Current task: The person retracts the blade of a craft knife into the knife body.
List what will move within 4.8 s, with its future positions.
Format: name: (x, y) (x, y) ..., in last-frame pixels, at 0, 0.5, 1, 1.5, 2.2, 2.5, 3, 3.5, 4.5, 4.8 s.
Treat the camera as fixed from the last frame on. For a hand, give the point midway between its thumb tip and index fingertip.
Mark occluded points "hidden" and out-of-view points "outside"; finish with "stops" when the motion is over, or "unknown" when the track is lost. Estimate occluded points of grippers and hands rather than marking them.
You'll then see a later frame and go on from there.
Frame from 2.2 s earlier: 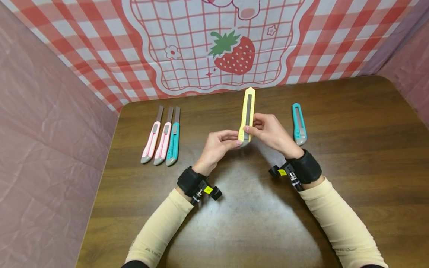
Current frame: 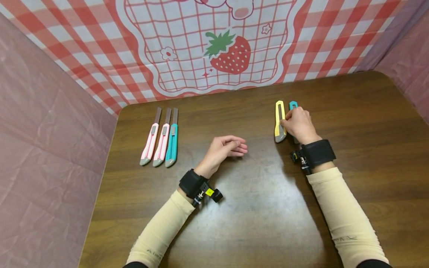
teal craft knife: (172, 144) (172, 144) (172, 144) (174, 144) (177, 144) (178, 144) (179, 144) (194, 138) (237, 150) (240, 146)
teal craft knife: (294, 106) (287, 109) (301, 123) stops
left hand: (246, 142) (244, 140) (211, 123) (178, 128) (181, 137) (182, 137) (187, 137) (201, 128) (241, 139) (243, 142)
right hand: (286, 122) (287, 122) (287, 120) (284, 115) (276, 113) (274, 114) (272, 115) (266, 120) (245, 133) (249, 128)

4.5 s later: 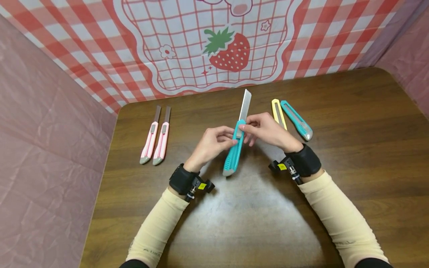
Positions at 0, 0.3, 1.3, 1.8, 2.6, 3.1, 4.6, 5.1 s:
teal craft knife: (235, 148) (238, 144) (255, 129) (256, 130) (255, 129) (254, 127) (252, 122) (254, 123)
left hand: (241, 138) (243, 140) (251, 152) (253, 154) (252, 152) (252, 151) (249, 145) (250, 146)
right hand: (245, 131) (249, 126) (261, 107) (262, 112) (260, 113) (261, 111) (256, 109) (258, 112)

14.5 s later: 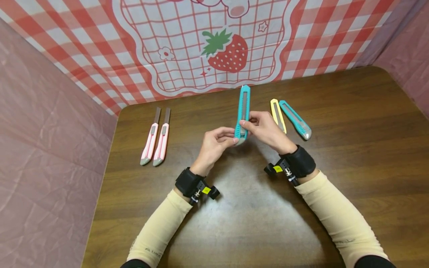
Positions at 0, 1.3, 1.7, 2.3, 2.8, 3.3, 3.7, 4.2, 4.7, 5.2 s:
teal craft knife: (243, 115) (243, 117) (247, 119) (260, 119) (263, 122) stops
left hand: (241, 135) (240, 136) (241, 136) (240, 137) (242, 139) (242, 140) (232, 133) (175, 121) (166, 133) (169, 134)
right hand: (244, 123) (248, 119) (253, 120) (267, 119) (268, 121) (267, 123) (268, 122) (267, 115) (265, 115) (263, 116)

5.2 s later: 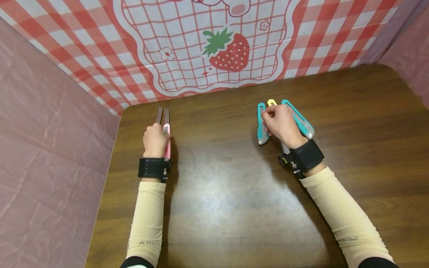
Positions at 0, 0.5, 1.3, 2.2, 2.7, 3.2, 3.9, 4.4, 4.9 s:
pink craft knife: (168, 144) (170, 139) (221, 135) (238, 137) (250, 128) stops
left hand: (171, 134) (176, 130) (225, 132) (243, 140) (250, 151) stops
right hand: (265, 116) (265, 117) (237, 129) (246, 117) (259, 106) (257, 107) stops

